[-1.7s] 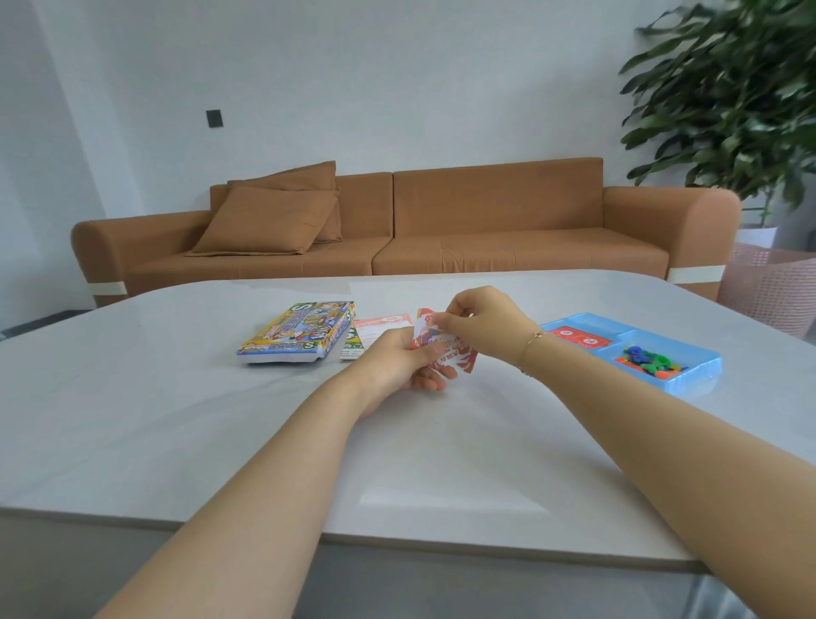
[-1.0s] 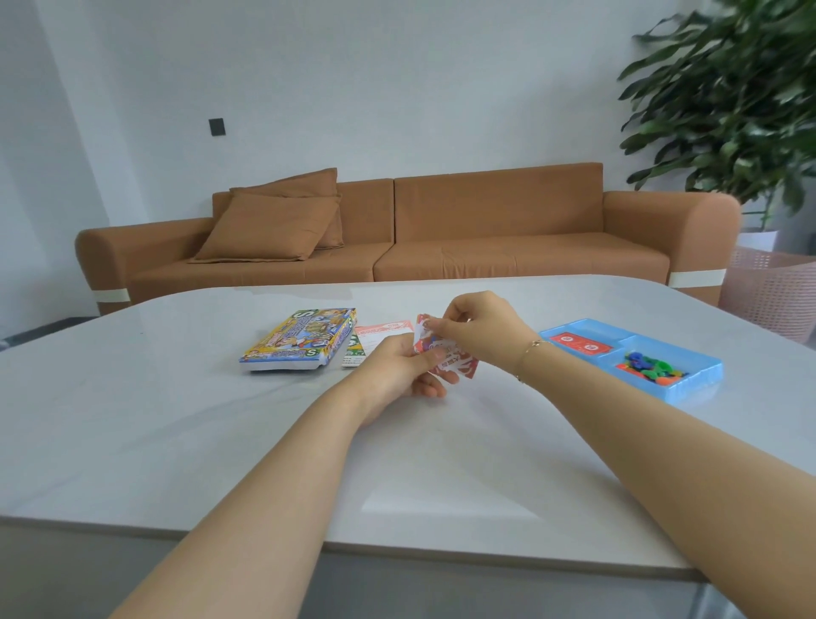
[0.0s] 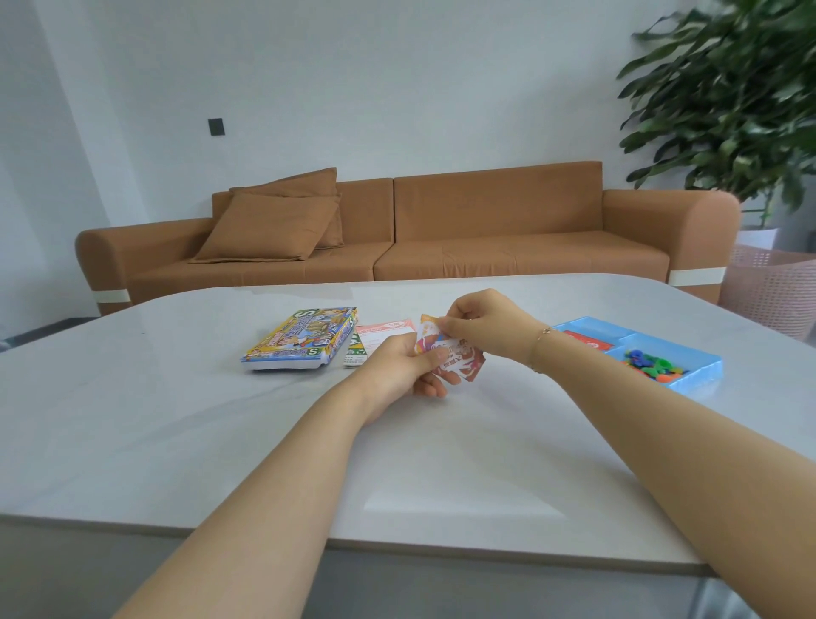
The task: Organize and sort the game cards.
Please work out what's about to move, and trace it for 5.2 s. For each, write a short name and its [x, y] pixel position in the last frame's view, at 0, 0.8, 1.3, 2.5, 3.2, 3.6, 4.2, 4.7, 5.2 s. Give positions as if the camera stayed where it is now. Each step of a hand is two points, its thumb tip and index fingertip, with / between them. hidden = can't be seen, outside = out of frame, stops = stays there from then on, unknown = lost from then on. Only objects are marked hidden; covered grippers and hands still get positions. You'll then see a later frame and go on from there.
stack of small pink and white game cards: [451, 348] [452, 352] [450, 344] [459, 358] [467, 357] [464, 361] [468, 360] stops
left hand: [446, 350]/[454, 352] [447, 352]/[452, 353] [442, 345]/[451, 345] [447, 362]/[453, 345] [454, 362]/[458, 357] [442, 354]/[453, 343] [448, 362]/[464, 332] [456, 365]/[469, 331] [474, 366]/[474, 354]
right hand: [437, 318]/[451, 337] [434, 314]/[442, 335] [470, 323]/[456, 332] [470, 364]/[482, 365] [477, 336]/[481, 338] [488, 356]/[489, 361] [479, 354]/[492, 349] [505, 370]/[492, 364] [478, 367]/[481, 370]

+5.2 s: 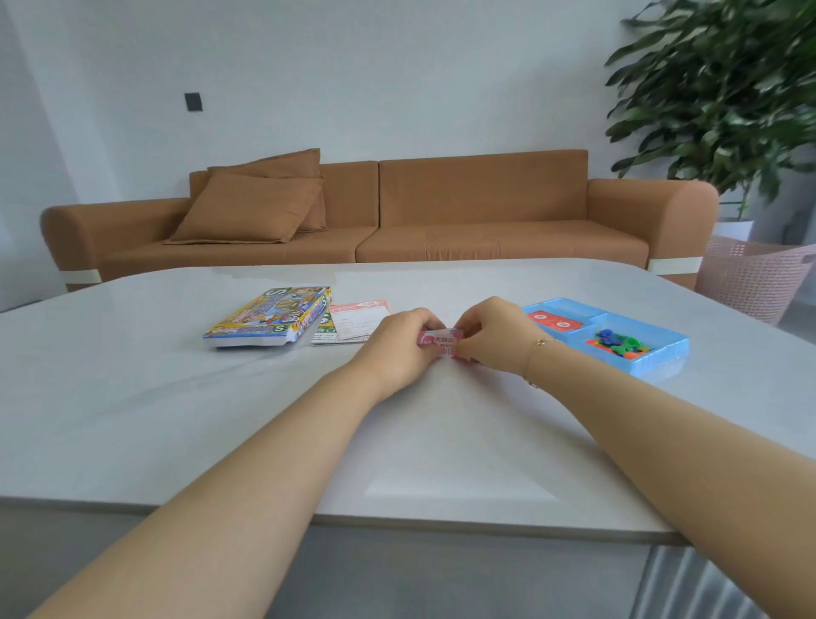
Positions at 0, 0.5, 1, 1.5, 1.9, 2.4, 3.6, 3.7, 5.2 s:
stack of small pink and white game cards: [440, 340] [433, 338] [435, 338] [426, 336] [336, 341] [312, 355] stops
stack of red game cards: [556, 320] [556, 320] [556, 320] [556, 320] [556, 320] [556, 320] [556, 320] [543, 333] [498, 309]
left hand: [444, 343]/[444, 331] [433, 350]/[436, 324] [422, 330]/[426, 328] [410, 335]/[420, 325] [320, 342]/[338, 331] [295, 346]/[319, 340] [505, 315]/[511, 322] [513, 328]/[517, 331] [481, 312]/[491, 319]
right hand: [447, 343]/[451, 347] [441, 340]/[437, 337] [448, 338]/[453, 339] [435, 329]/[437, 336] [353, 349]/[356, 342] [333, 356]/[338, 351] [558, 310]/[564, 320] [550, 326]/[571, 335] [525, 310]/[499, 295]

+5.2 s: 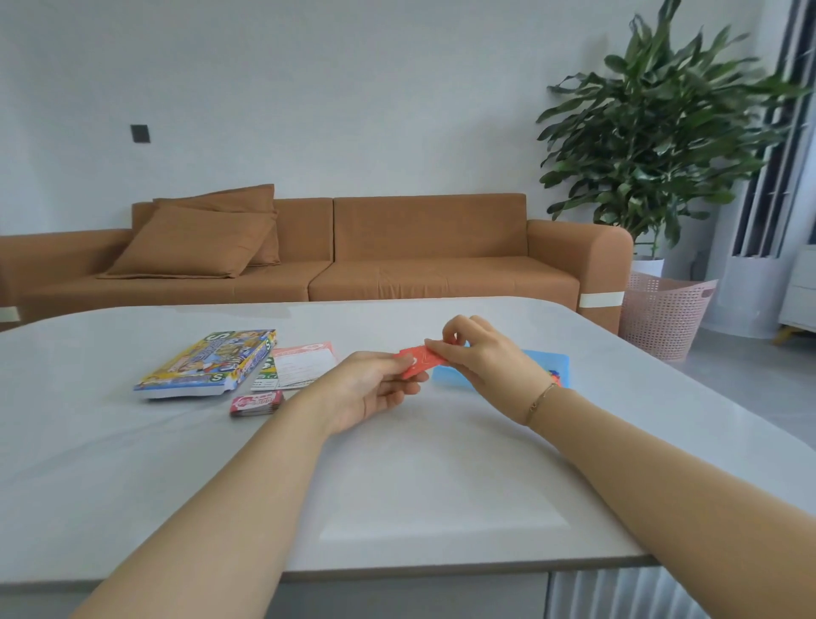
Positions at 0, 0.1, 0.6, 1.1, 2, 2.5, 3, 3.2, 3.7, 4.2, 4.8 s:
stack of red game cards: [423, 359] [421, 351] [402, 360] [377, 361] [384, 352] [389, 356] [391, 360] [393, 361] [395, 369] stops
left hand: [414, 358]/[422, 365] [406, 355]/[415, 361] [401, 373]/[405, 380] [391, 368]/[398, 378] [394, 368]/[396, 357] [394, 371]/[392, 359] [397, 377]/[395, 363] [400, 378]/[398, 363] [400, 390]/[400, 369] stops
right hand: [453, 355]/[430, 341] [468, 345]/[437, 325] [416, 348]/[432, 350] [384, 337]/[399, 345] [394, 332]/[410, 349] [396, 337]/[404, 344] [388, 334]/[403, 349] [380, 330]/[407, 351] [386, 341]/[399, 355] [389, 337]/[398, 352] [374, 329]/[404, 353]

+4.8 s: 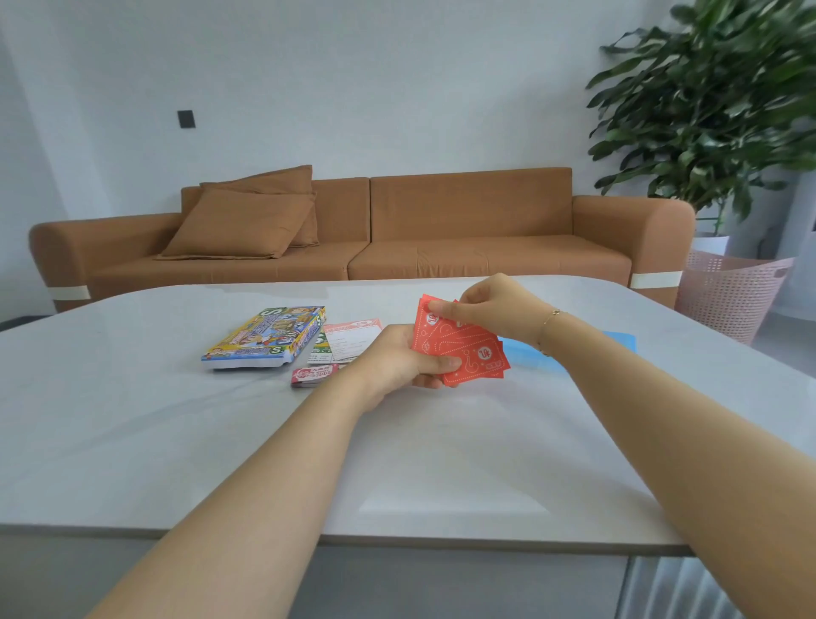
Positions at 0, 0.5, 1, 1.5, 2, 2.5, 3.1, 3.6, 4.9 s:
stack of red game cards: [458, 342] [461, 344] [459, 342] [457, 342] [450, 332] [446, 328] [448, 330] [451, 330] [461, 346]
left hand: [459, 366]/[459, 348] [464, 370]/[461, 351] [460, 366]/[460, 347] [459, 366]/[458, 347] [456, 354]/[451, 337] [452, 349]/[447, 333] [453, 354]/[449, 338] [456, 355]/[452, 338] [458, 369]/[457, 353]
right hand: [431, 304]/[461, 328] [433, 304]/[451, 325] [437, 310]/[467, 332] [438, 297]/[470, 321] [445, 298]/[469, 316] [449, 300]/[469, 312] [448, 300]/[456, 309] [453, 300]/[457, 309] [456, 317]/[454, 312]

